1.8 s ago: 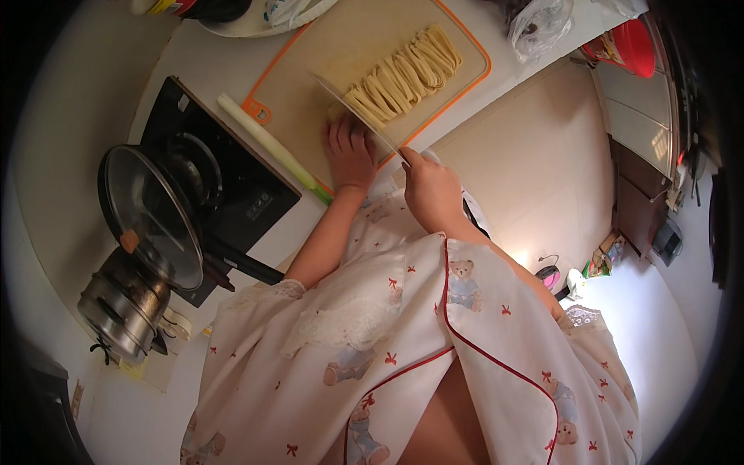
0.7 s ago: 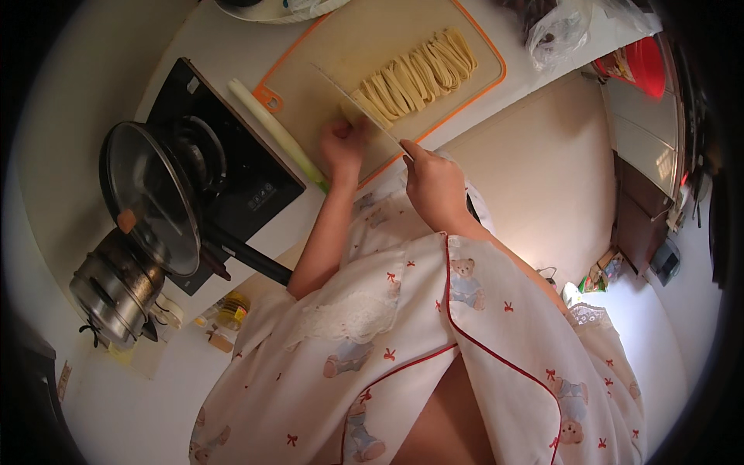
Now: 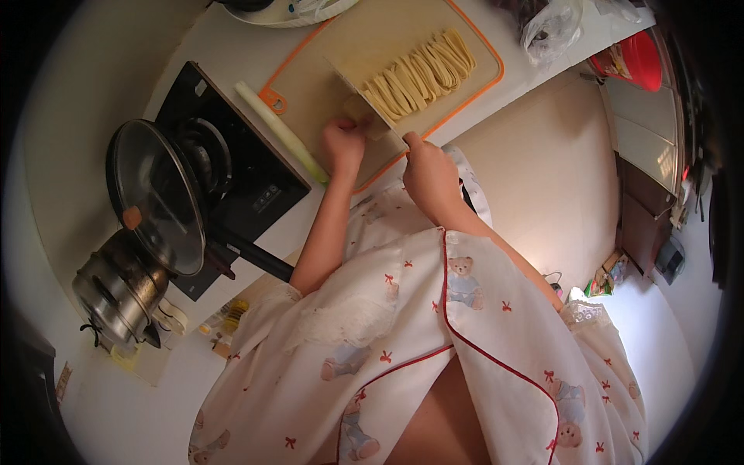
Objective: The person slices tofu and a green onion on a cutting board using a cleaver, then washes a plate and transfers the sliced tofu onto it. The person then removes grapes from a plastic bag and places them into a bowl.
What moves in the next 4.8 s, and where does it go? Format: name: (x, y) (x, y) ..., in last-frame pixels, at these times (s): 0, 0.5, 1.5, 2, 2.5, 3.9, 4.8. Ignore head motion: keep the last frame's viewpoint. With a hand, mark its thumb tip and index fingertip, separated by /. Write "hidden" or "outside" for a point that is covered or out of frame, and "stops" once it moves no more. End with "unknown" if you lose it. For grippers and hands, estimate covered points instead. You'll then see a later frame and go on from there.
steel cleaver with dark handle: (365, 100) (379, 83) (359, 95) (374, 83) (370, 98) (363, 98) (363, 103)
right hand: (415, 158)/(411, 145) (416, 140)/(415, 126) (407, 152)/(403, 137) (414, 137)/(411, 122) (410, 148)/(407, 132) stops

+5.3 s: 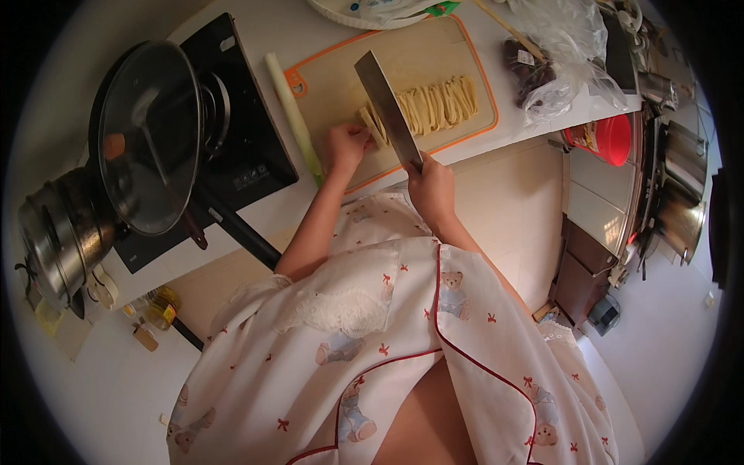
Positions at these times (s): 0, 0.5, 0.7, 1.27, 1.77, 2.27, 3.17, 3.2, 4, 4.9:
steel cleaver with dark handle: (388, 108) (381, 114) (379, 116) (374, 116) (369, 103) (456, 102) (382, 63) (379, 63) (396, 64) hidden
left hand: (367, 130)/(368, 135) (365, 129)/(365, 136) (364, 132)/(366, 139) (365, 132)/(366, 137) (364, 130)/(365, 134) (367, 122)/(365, 125) (333, 197)/(333, 191) (334, 200)/(333, 194) (476, 180)/(476, 180) (644, 100)/(644, 96)
right hand: (409, 164)/(410, 154) (403, 168)/(403, 159) (402, 169)/(402, 160) (402, 171)/(400, 163) (398, 154)/(399, 153) (475, 145)/(471, 127) (406, 57)/(396, 46) (404, 58)/(394, 48) (526, 208)/(522, 215) (601, 174)/(597, 175)

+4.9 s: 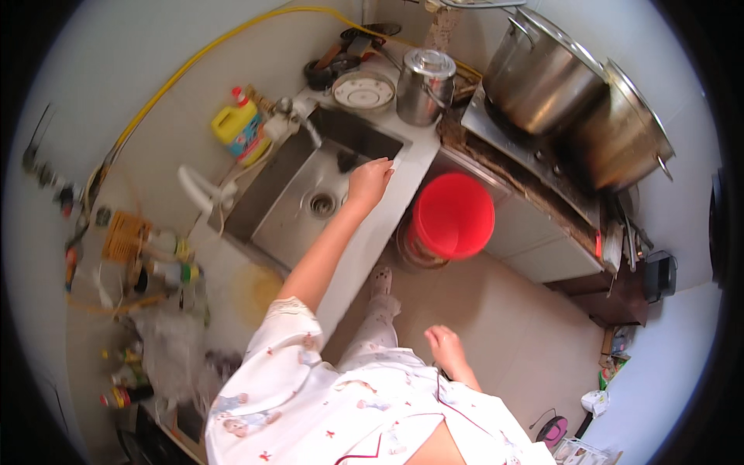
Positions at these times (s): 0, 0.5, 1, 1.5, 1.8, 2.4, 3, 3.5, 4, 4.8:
white floral plate: (363, 92) (367, 98) (365, 90) (393, 146) (368, 177) (320, 176) (319, 179) (329, 170) (333, 164) (280, 188)
left hand: (391, 173)/(387, 167) (366, 125)/(366, 126) (359, 105)/(360, 101) (395, 187)/(393, 180) (318, 122)/(308, 102) (313, 177)/(291, 166) (331, 164)/(308, 156) (319, 171)/(299, 163) (328, 206)/(312, 206) (279, 222)/(265, 203)
right hand: (428, 334)/(429, 335) (435, 286)/(435, 289) (442, 267)/(441, 270) (412, 155)/(408, 150) (388, 176)/(385, 168) (347, 160)/(340, 168) (346, 159)/(341, 168) (352, 153)/(346, 157) (358, 144)/(352, 149) (304, 142)/(303, 129)

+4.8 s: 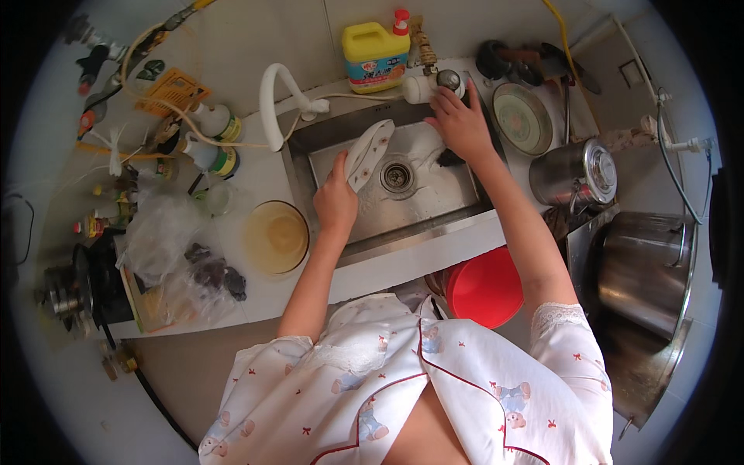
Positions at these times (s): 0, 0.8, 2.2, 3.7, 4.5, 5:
pale yellow tofu strips: hidden (162, 303) (162, 303) (162, 303) (176, 294) (166, 298)
white floral plate: (369, 156) (419, 164) (246, 271) (241, 278) (205, 297) (205, 297)
clear plastic bag of grapes: (209, 279) (209, 279) (214, 277) (239, 260) stops
left hand: (343, 182)/(343, 153) (364, 260)/(357, 238) (216, 274)/(196, 264) (166, 320)/(170, 312) (163, 287)/(171, 295) (170, 289)/(176, 288)
right hand: (430, 123)/(439, 107) (471, 154)/(461, 145) (263, 297)/(263, 286) (251, 292)/(257, 297) (193, 272)/(210, 275) (172, 279)/(182, 286)

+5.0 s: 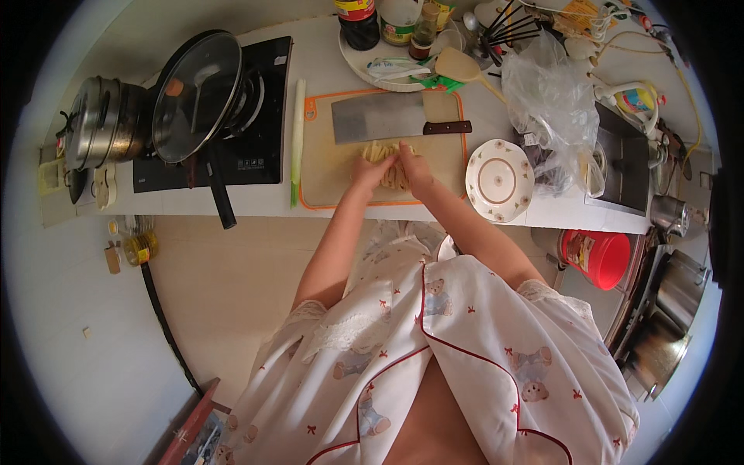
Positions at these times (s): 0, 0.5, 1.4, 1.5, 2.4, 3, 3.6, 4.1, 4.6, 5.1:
steel cleaver with dark handle: (385, 117) (385, 117) (385, 117) (385, 117) (385, 117) (385, 117) (386, 120) (396, 127) (427, 130) (421, 143)
pale yellow tofu strips: (389, 164) (390, 165) (509, 169) stops
long green onion: (298, 142) (298, 142) (298, 142) (298, 142) (298, 142) (298, 142) (289, 147) (286, 201) (350, 166) (355, 157)
left hand: (398, 155)/(384, 157) (398, 162)/(390, 158) (508, 172)/(503, 156) (499, 169)/(495, 154) (479, 154)/(483, 142) (388, 173)/(387, 172) (300, 143)/(287, 140) (305, 204)/(292, 186) (357, 169)/(367, 154) (388, 164)/(390, 156)
right hand: (400, 143)/(396, 159) (402, 145)/(392, 154) (529, 172)/(515, 168) (526, 172)/(514, 169) (514, 204)/(520, 200) (457, 184)/(454, 170) (456, 134)/(450, 121) (450, 183)/(457, 174) (456, 174)/(462, 182) (452, 174)/(457, 172)

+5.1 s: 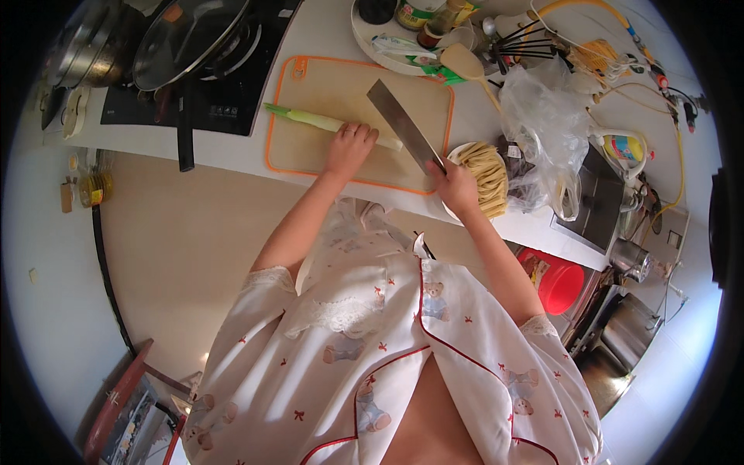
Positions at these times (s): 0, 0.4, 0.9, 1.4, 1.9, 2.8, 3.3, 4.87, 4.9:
steel cleaver with dark handle: (406, 127) (390, 133) (388, 150) (388, 124) (389, 142) (386, 123) (389, 129) stops
right hand: (430, 165)/(434, 165) (420, 167)/(424, 165) (422, 183)/(425, 179) (415, 163)/(422, 168) (417, 177)/(423, 181) (409, 161)/(415, 167) (413, 166)/(421, 174) (406, 168)/(416, 181) (405, 168)/(415, 180)

